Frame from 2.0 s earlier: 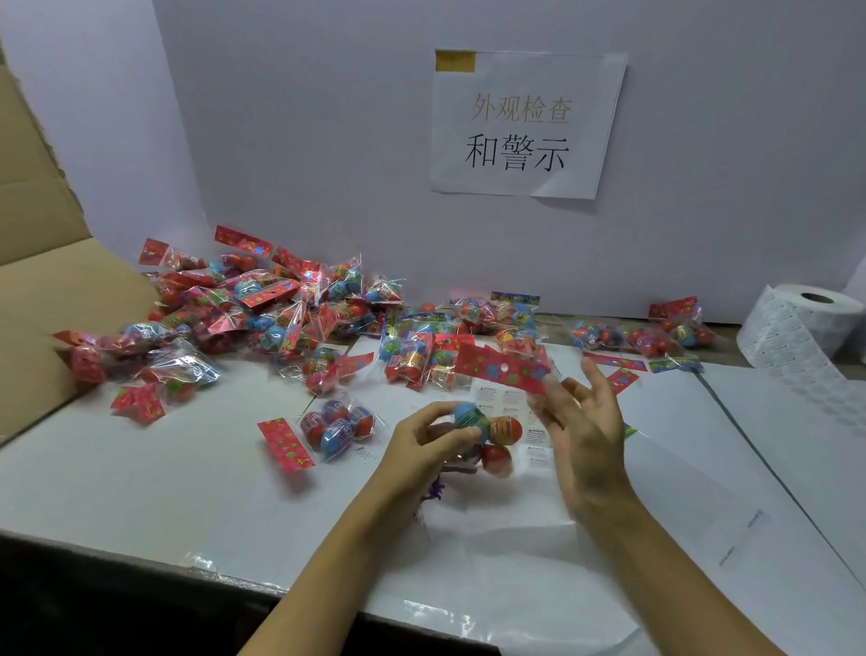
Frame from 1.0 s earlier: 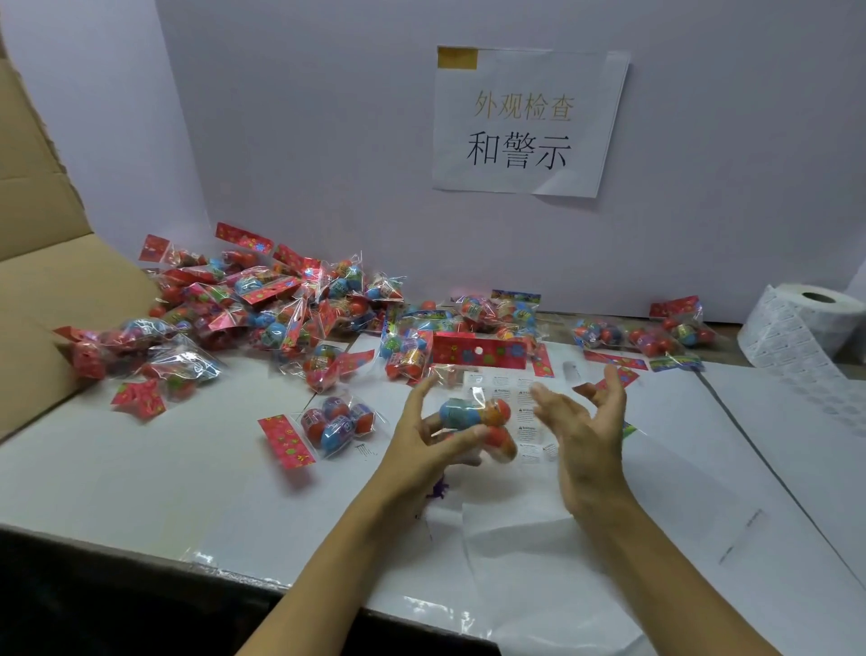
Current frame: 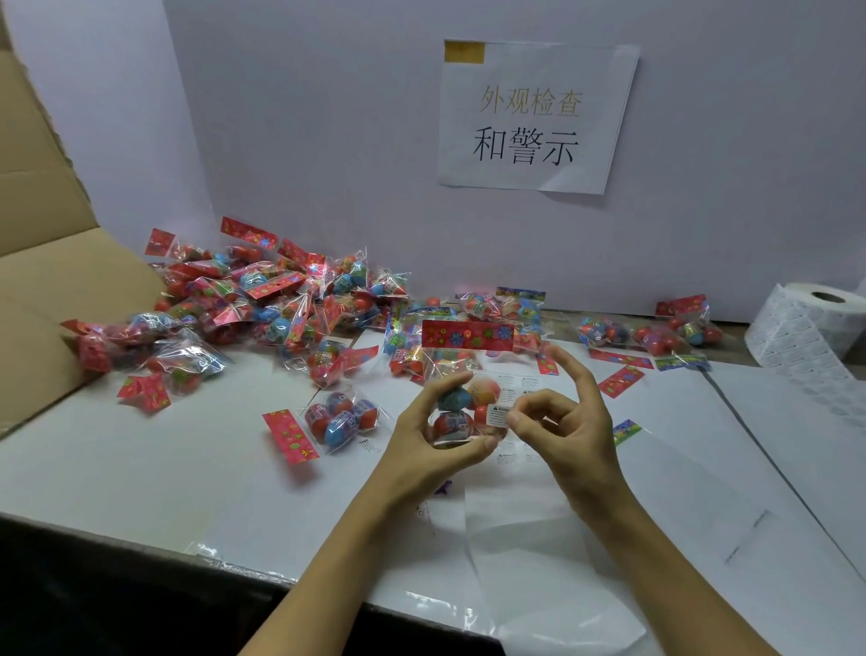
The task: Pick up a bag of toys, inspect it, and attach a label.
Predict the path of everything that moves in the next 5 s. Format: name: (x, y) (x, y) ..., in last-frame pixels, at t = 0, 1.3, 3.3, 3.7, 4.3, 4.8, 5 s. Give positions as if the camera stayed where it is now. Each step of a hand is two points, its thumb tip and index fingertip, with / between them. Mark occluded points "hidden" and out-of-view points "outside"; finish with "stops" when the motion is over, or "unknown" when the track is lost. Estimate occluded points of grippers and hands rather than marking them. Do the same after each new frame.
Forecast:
clear toy bag with red header and blue, orange and red eggs: (465, 392) (462, 391) (576, 432) outside hidden hidden hidden
small white printed label: (498, 415) (486, 418) (614, 444) outside hidden hidden hidden
left hand: (495, 435)/(474, 367) (486, 412)/(469, 366) (514, 447)/(528, 433) unknown
right hand: (508, 415)/(548, 346) (502, 405)/(534, 355) (609, 423)/(591, 420) outside (751, 476)/(741, 481) (443, 449)/(439, 446) (471, 456)/(464, 452)

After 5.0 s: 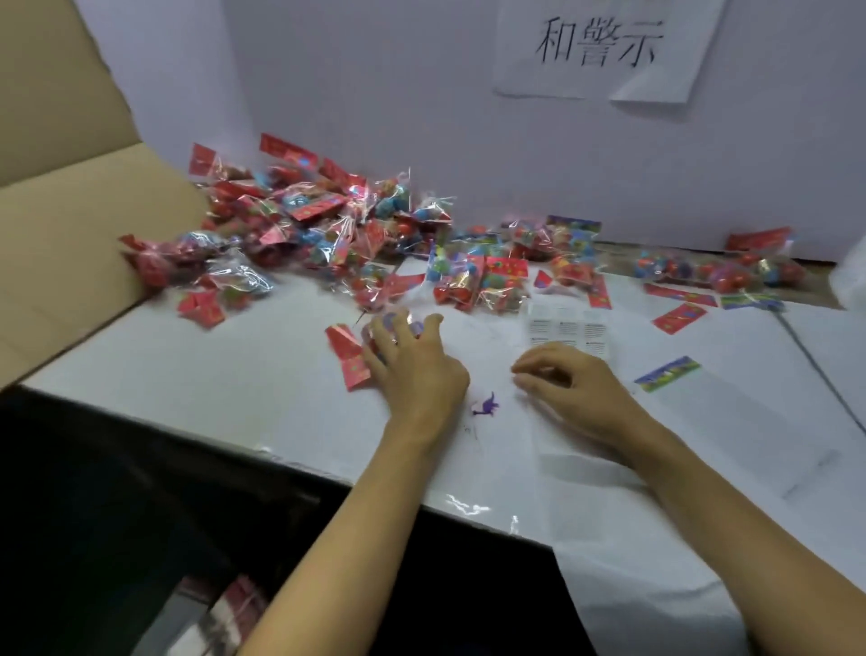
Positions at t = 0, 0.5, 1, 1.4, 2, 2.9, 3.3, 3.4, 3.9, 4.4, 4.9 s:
clear toy bag with red header and blue, purple and red eggs: (379, 341) (549, 341) (538, 328) (546, 350) (545, 354) (542, 291) (560, 306) (565, 296) (549, 296) (553, 290) (469, 252)
left hand: (439, 358)/(432, 317) (530, 366)/(548, 349) (504, 314)/(513, 333) (527, 338)/(531, 351) (534, 342)/(532, 356) (521, 326)/(517, 314) (513, 321)/(537, 317) (515, 325)/(538, 321) (527, 327)/(530, 332) (531, 333)/(534, 341) (456, 300)/(473, 296)
right hand: (516, 381)/(510, 378) (563, 312)/(553, 316) (546, 353)/(553, 320) (553, 325)/(530, 336) (555, 339)/(540, 345) (553, 328)/(545, 314) (570, 308)/(546, 317) (548, 327)/(553, 312) (563, 315)/(563, 298) (549, 329)/(537, 353) (615, 295)/(577, 322)

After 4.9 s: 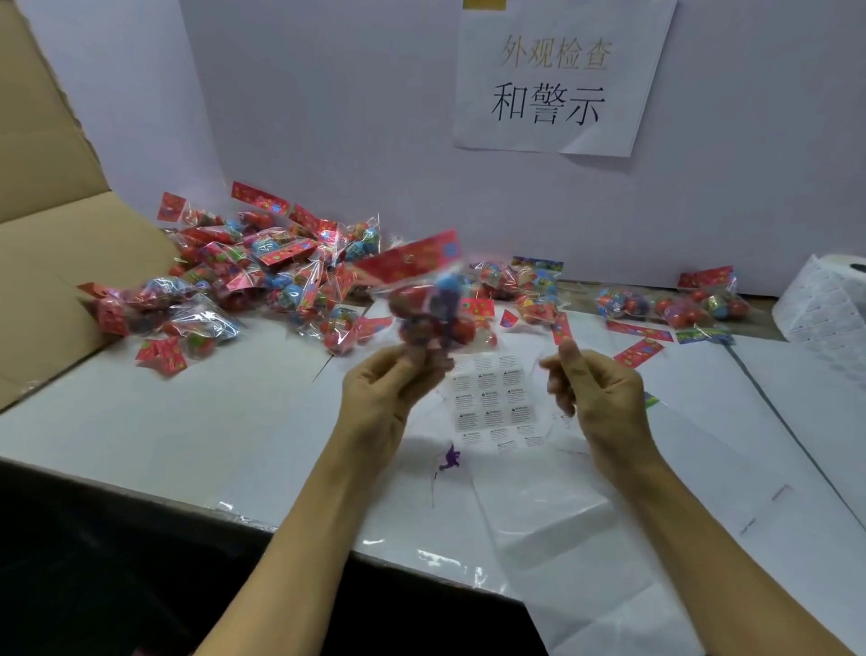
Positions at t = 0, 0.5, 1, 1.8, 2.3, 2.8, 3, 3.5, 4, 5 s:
clear toy bag with red header and blue, purple and red eggs: (426, 302) (496, 330) (492, 331) (499, 404) (490, 405) (498, 393) (493, 365) (431, 353) (418, 364) (418, 364)
long white backing strip with labels: (539, 500) (539, 500) (539, 500) (539, 500) (539, 500) (539, 500) (539, 500) (539, 500) (565, 464) (530, 477)
left hand: (420, 345)/(437, 341) (467, 366)/(485, 371) (465, 368)/(481, 368) (489, 374)/(496, 386) (485, 381)/(491, 385) (494, 389)/(474, 359) (482, 381)/(447, 337) (441, 378)/(430, 369) (490, 402)/(491, 408) (481, 410)/(494, 407)
right hand: (569, 338)/(536, 364) (511, 372)/(495, 388) (522, 377)/(512, 388) (509, 375)/(497, 381) (497, 383)/(487, 399) (512, 373)/(500, 389) (543, 345)/(524, 358) (514, 397)/(531, 368) (553, 361)/(578, 328) (495, 407)/(493, 400)

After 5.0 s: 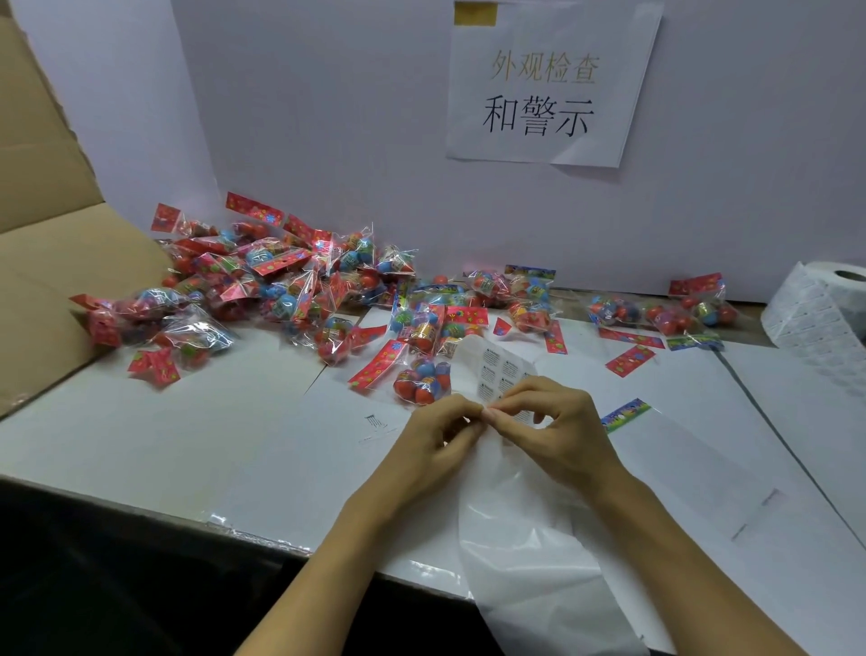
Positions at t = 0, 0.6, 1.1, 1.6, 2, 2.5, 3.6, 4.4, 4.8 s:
clear toy bag with red header and blue, purple and red eggs: (411, 379) (411, 379) (411, 379) (406, 375) (472, 359) (488, 393) (471, 370) (462, 362) (460, 360)
small white printed label: (487, 408) (553, 364) (494, 376) (546, 316) (584, 320) (584, 322) hidden (489, 397) (486, 397)
left hand: (473, 420)/(486, 417) (485, 414)/(460, 402) (495, 424)/(494, 393) (431, 396)/(423, 368) (459, 393)/(467, 366) (464, 379)/(464, 374) (488, 414)/(483, 368) (487, 406)/(481, 359) (482, 396)/(479, 359)
right hand: (487, 416)/(485, 410) (564, 359)/(564, 365) (488, 389)/(494, 374) (516, 368)/(544, 327) (517, 362)/(571, 320) (498, 380)/(571, 320) (545, 363)/(533, 365) (493, 396)/(500, 407) (498, 388)/(497, 398)

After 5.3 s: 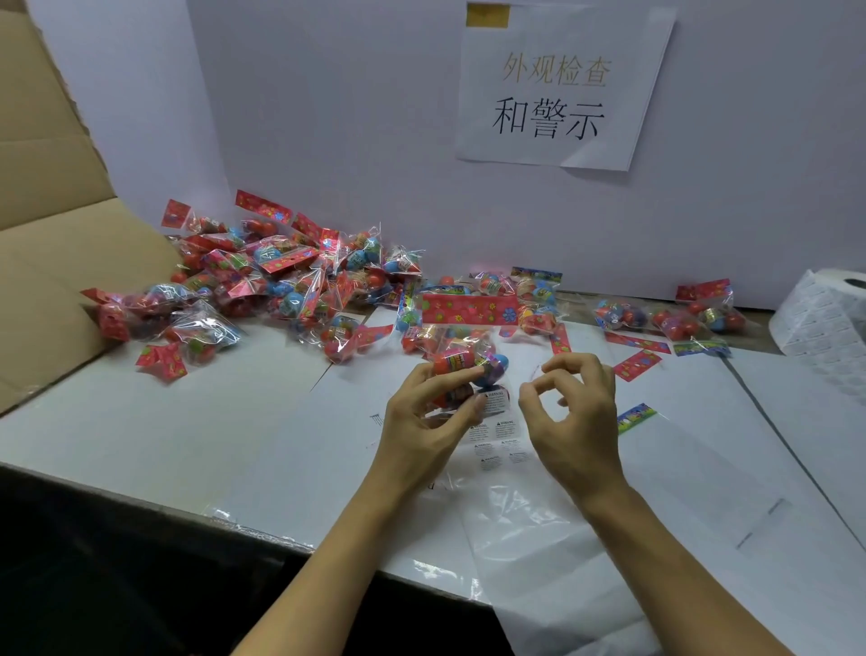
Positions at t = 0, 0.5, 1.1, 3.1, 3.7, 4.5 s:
clear toy bag with red header and pink, red and blue-green eggs: (350, 338) (350, 338) (350, 338) (350, 338) (350, 338) (389, 326)
left hand: (485, 396)/(484, 362) (481, 396)/(469, 351) (468, 390)/(467, 357) (515, 462)/(507, 450) (457, 392)/(458, 398) (371, 320)/(376, 334)
right hand: (515, 386)/(525, 396) (497, 394)/(495, 394) (508, 385)/(499, 404) outside (460, 436)/(461, 436) (486, 416)/(489, 428)

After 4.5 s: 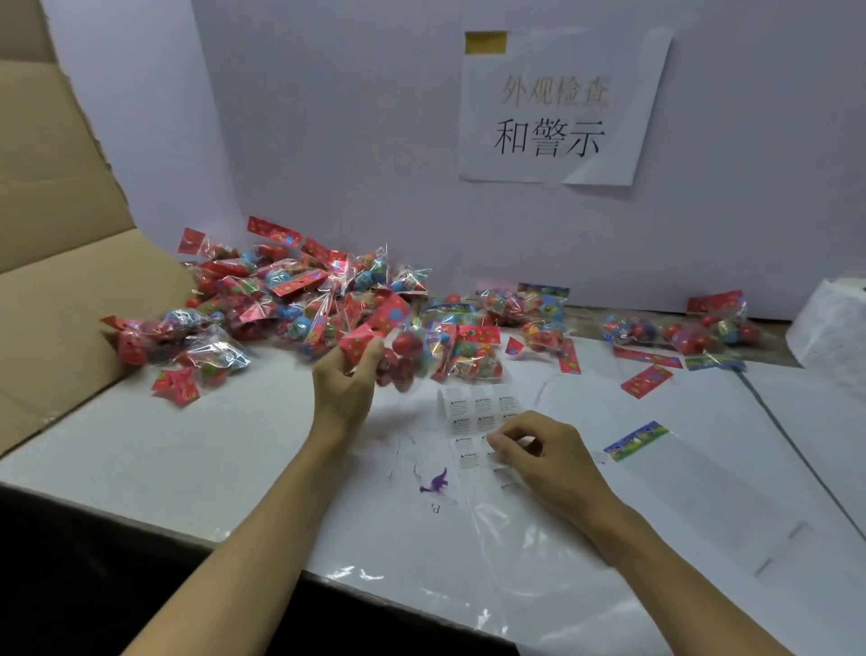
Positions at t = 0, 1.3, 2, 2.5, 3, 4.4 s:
clear toy bag with red header and pink, red and blue-green eggs: (392, 349) (502, 444) (514, 406) (495, 391) (513, 409) (497, 392)
left hand: (375, 343)/(381, 356) (488, 415)/(495, 420) (488, 422)/(490, 401) (473, 404)/(472, 386) (471, 405)/(496, 406) (483, 403)/(487, 416)
right hand: (490, 438)/(494, 451) (506, 414)/(494, 421) (538, 387)/(530, 382) (526, 407)/(526, 387) (529, 406)/(530, 399) (537, 395)/(518, 392)

